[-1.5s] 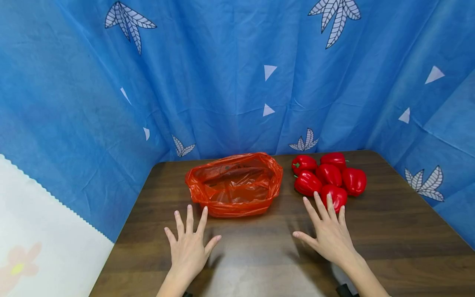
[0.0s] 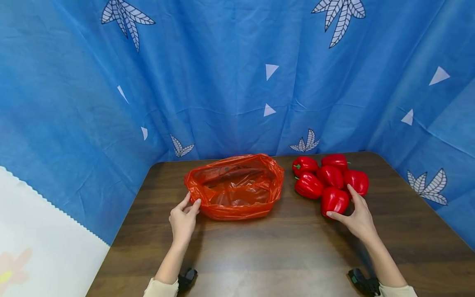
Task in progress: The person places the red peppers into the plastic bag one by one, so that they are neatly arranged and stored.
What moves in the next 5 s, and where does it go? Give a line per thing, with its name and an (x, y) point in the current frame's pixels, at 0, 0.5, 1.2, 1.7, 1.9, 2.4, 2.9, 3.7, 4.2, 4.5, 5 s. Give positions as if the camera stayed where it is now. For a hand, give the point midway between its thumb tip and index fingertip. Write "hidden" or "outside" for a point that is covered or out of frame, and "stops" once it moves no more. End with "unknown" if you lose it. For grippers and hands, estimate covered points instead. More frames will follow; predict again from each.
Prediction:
red bell pepper: (335, 201) (335, 202) (334, 202) (335, 201) (335, 199) (318, 183) (282, 177) (222, 183) (216, 189) (213, 190) (212, 188)
left hand: (192, 197) (193, 200) (191, 205) stops
right hand: (341, 200) (340, 204) (340, 204) (340, 203) (342, 200) (323, 184) (285, 178) (223, 184) (215, 190) (213, 190) (212, 188)

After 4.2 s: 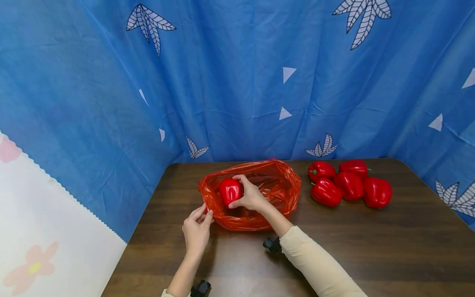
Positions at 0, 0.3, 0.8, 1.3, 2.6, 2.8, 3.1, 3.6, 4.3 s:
right hand: (230, 193) (227, 193) (226, 191) (226, 188) (332, 180) (334, 182) (332, 186) (327, 193) (326, 193)

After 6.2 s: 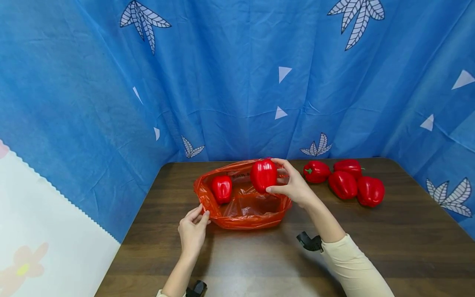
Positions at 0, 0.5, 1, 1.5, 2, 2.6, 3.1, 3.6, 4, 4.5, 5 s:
red bell pepper: (263, 176) (249, 184) (243, 185) stops
right hand: (270, 174) (252, 182) (244, 183) (244, 185) (244, 185) (247, 184) (297, 184) (371, 178) (385, 180) (379, 186) (377, 187)

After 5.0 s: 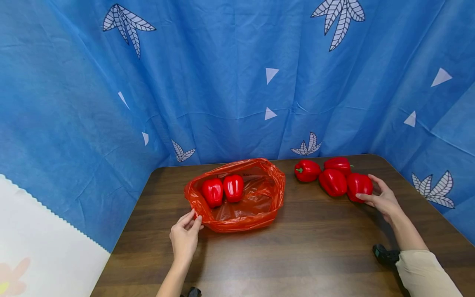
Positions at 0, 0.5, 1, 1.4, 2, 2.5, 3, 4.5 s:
red bell pepper: (360, 187) (360, 188) (365, 187) (362, 175) (312, 157) (258, 167) (252, 173) (253, 181)
right hand: (365, 183) (368, 184) (374, 183) (369, 172) (320, 153) (267, 163) (256, 171) (255, 180)

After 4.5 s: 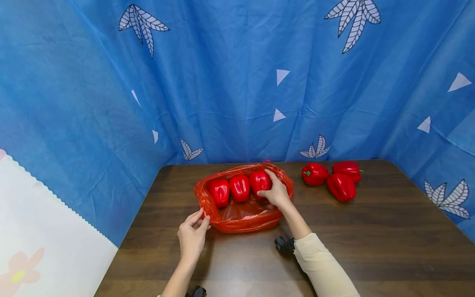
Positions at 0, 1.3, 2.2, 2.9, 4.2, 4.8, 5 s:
red bell pepper: (341, 187) (341, 187) (341, 187) (341, 187) (341, 188) (341, 180) (333, 175)
right hand: (262, 181) (262, 183) (346, 168) (349, 178) (347, 186) (348, 179) (341, 173)

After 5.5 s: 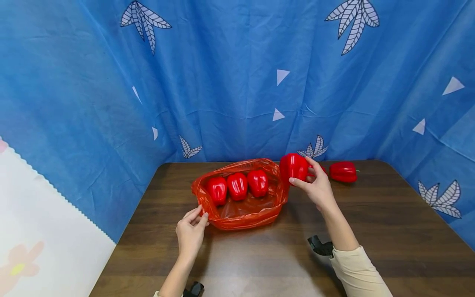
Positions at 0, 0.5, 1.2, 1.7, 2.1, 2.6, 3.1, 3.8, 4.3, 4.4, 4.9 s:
red bell pepper: (294, 169) (253, 178) (228, 199) (225, 207) (223, 209) stops
right hand: (301, 167) (256, 177) (229, 198) (225, 208) (224, 209) (223, 212) (222, 213) (226, 207) (256, 192) (268, 188) (318, 169)

